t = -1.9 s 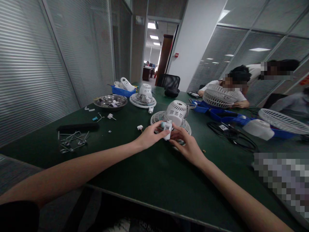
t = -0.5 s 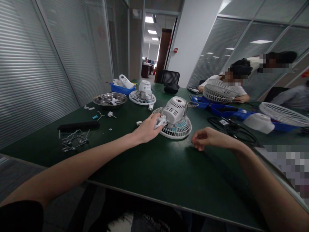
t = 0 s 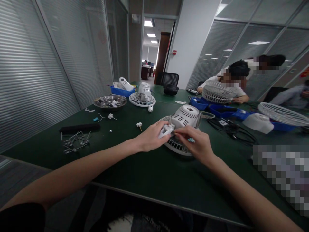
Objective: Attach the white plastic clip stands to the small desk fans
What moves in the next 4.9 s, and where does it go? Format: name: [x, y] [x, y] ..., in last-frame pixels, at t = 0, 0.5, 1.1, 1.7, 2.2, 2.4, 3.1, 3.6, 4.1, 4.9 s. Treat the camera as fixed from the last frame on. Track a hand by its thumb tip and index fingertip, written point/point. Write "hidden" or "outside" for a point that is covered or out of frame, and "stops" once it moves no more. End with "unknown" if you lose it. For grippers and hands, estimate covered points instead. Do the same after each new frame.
left hand: [171, 135]/[172, 125] [172, 136]/[173, 125] [171, 133]/[171, 125] [166, 129]/[167, 122] [165, 129]/[165, 124] [165, 130]/[165, 126] [166, 129]/[166, 125] [166, 129]/[167, 124] [166, 129]/[167, 124] [165, 129]/[166, 126]
right hand: [179, 136]/[174, 134] [178, 138]/[174, 134] [178, 139]/[171, 133] [174, 141]/[166, 135] [171, 141]/[166, 133] [170, 142]/[166, 134] [173, 142]/[167, 133] stops

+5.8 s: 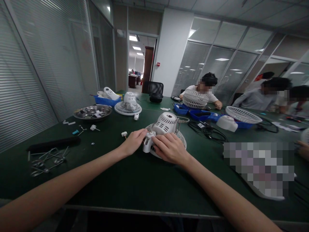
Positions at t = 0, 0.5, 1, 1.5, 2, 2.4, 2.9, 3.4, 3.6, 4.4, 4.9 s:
white desk fan head: [166, 130] [161, 130] stops
white plastic stand bracket: [148, 143] [153, 149] [153, 148] [153, 148] [152, 147] [152, 147] [153, 148] [151, 145] [152, 146] [154, 145] [150, 145]
left hand: [148, 130]/[150, 138] [153, 138]/[150, 148] [154, 139]/[152, 139] [153, 139]/[153, 135] [152, 136]/[150, 145] [153, 136]/[153, 138] [152, 136]/[151, 145] [150, 133]/[148, 142] [150, 136]/[149, 143] [152, 138]/[154, 135] [148, 134]/[150, 135]
right hand: [156, 147]/[153, 140] [158, 151]/[157, 143] [159, 147]/[157, 141] [159, 147]/[156, 141] [159, 147]/[155, 141] [158, 147]/[155, 142] [163, 144]/[157, 142] [160, 145]/[157, 142] [159, 144]/[157, 142] [162, 142]/[159, 140] [158, 143]/[156, 141]

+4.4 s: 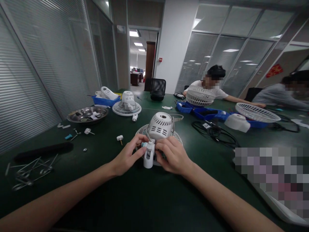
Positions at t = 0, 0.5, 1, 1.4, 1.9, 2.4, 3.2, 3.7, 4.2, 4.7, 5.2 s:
white desk fan head: [160, 132] [159, 134] [157, 135] [155, 140] [160, 135] [159, 117] [159, 103] stops
white plastic stand bracket: [149, 155] [143, 158] [142, 161] [145, 169] [152, 162] [155, 128] [159, 109] [164, 110] [168, 110] [172, 131] [163, 139]
teal knob bolt: [144, 145] hidden hidden hidden hidden hidden hidden hidden [155, 113] [156, 123] [142, 118]
left hand: [146, 146]/[149, 142] [142, 142]/[144, 142] [146, 148]/[147, 148] [150, 157]/[152, 153] [152, 150]/[155, 147] [159, 124]/[156, 125] [160, 107]/[159, 109] [163, 108]/[163, 109] [155, 112]/[155, 111] [160, 124]/[155, 121] [133, 108]/[131, 106]
right hand: [158, 151]/[155, 149] [154, 152]/[152, 149] [153, 152]/[156, 153] [141, 166]/[152, 148] [151, 158]/[154, 137] [155, 131]/[158, 117] [159, 111]/[161, 103] unknown

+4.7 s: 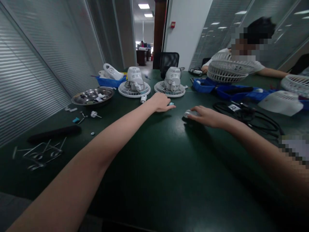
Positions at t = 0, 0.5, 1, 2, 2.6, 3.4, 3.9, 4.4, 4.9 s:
white desk fan head: [135, 82] [134, 82] [134, 83] [136, 91] [155, 104] [153, 107] stops
white plastic stand bracket: [190, 114] [180, 125] [188, 127] stops
white plastic stand bracket: [144, 99] [144, 99] [144, 98] [145, 129] [168, 132] [190, 126] [180, 145] [187, 143] [183, 140]
white knob bolt: [128, 122] [128, 122] [128, 122] [128, 122] [128, 122] [161, 138] [159, 134] [157, 130] [158, 136]
teal knob bolt: [171, 104] [153, 97] [153, 97] [153, 97] hidden hidden hidden hidden hidden
left hand: [174, 106]/[167, 103] [141, 87]/[138, 84] [138, 89]/[137, 87] [143, 97]/[142, 98] [163, 124]/[169, 117] [170, 162]/[168, 158] [158, 151]/[164, 150] [158, 148]/[161, 140] [160, 145]/[156, 140]
right hand: [188, 115]/[190, 113] [178, 129]/[174, 118] [139, 107]/[140, 100] [147, 144]/[136, 136] [177, 147]/[166, 145] [195, 117]/[185, 127] [175, 137]/[178, 141] [189, 128]/[196, 142] [189, 136]/[185, 132]

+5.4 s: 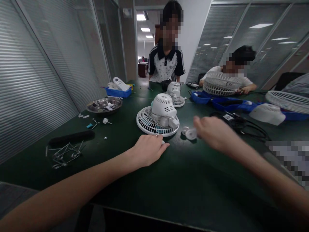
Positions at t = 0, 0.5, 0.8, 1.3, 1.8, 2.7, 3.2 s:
white plastic stand bracket: [192, 134] [183, 130] [191, 123] [180, 124] [177, 124] [172, 127] [173, 126]
white knob bolt: [163, 142] [161, 132] [163, 131] [166, 131] [162, 131] [159, 125] hidden
left hand: [170, 144]/[162, 143] [167, 135]/[166, 133] [168, 134]/[168, 131] [170, 134]/[171, 131] [168, 133]/[168, 133] [161, 125]/[162, 128] [163, 125]/[163, 128]
right hand: [188, 131]/[191, 135] [188, 122]/[183, 135] [191, 125]/[190, 121] [180, 129]/[179, 116] [175, 130]/[177, 115] [171, 135]/[173, 117] [172, 135]/[174, 117]

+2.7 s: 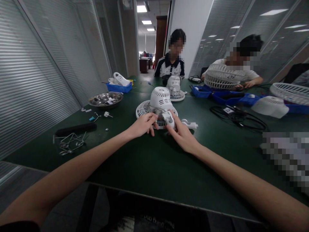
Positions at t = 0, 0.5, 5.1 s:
white plastic stand bracket: [169, 119] [170, 118] [146, 110]
left hand: [158, 117]/[160, 120] [160, 118]/[161, 121] [150, 110]/[142, 110]

